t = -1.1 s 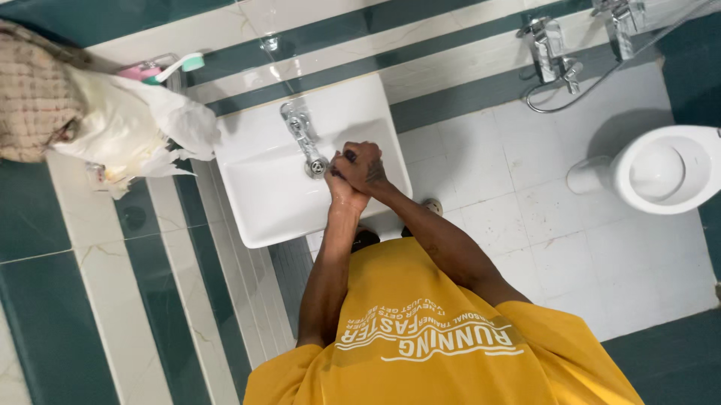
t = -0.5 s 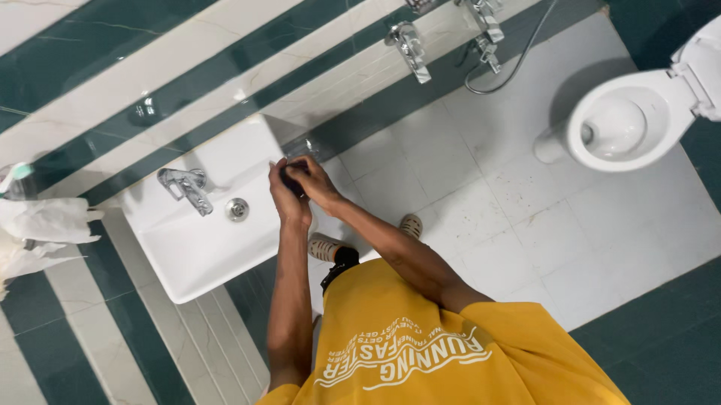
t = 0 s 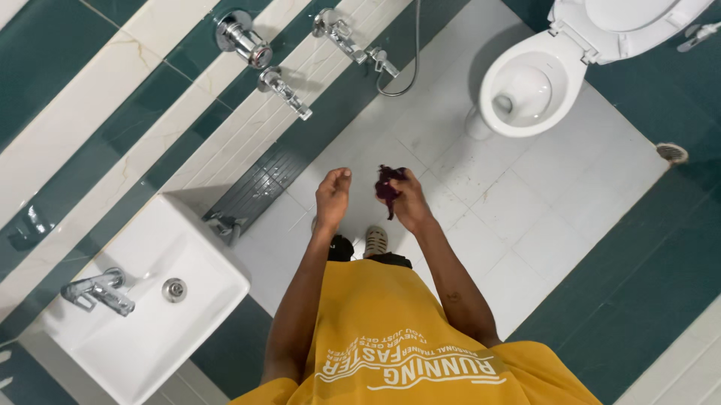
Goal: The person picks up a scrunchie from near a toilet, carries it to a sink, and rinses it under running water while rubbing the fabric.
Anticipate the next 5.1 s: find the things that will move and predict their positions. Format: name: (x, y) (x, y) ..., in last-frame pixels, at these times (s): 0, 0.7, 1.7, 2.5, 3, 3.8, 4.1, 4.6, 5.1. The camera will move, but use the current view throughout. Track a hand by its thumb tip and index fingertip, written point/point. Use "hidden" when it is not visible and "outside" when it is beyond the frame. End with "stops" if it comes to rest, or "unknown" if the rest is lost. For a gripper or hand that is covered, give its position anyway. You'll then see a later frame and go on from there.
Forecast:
dark purple patterned scrunchie: (389, 187) (482, 89) outside outside outside outside outside outside outside
left hand: (347, 172)/(347, 169) (418, 26)/(418, 29) outside outside outside outside outside (368, 140)/(372, 146) (375, 187)/(382, 190)
right hand: (389, 181)/(391, 173) (484, 90)/(491, 83) outside outside outside outside outside outside outside

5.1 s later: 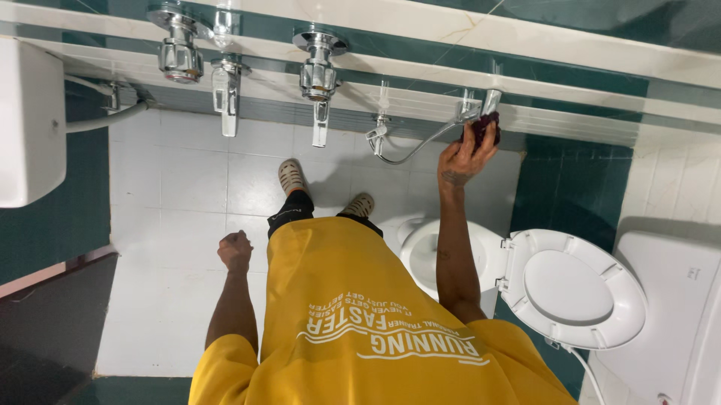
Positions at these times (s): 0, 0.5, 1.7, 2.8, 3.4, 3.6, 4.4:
dark purple patterned scrunchie: (483, 129) (484, 131) (419, 141) outside outside outside outside
left hand: (241, 229)/(246, 235) (235, 236)/(239, 241) (215, 217)/(223, 222) (171, 286)/(181, 284) (174, 300)/(179, 297) (132, 309)/(133, 306) outside
right hand: (469, 140)/(472, 123) (475, 140)/(497, 126) (409, 138)/(422, 130) outside outside outside outside

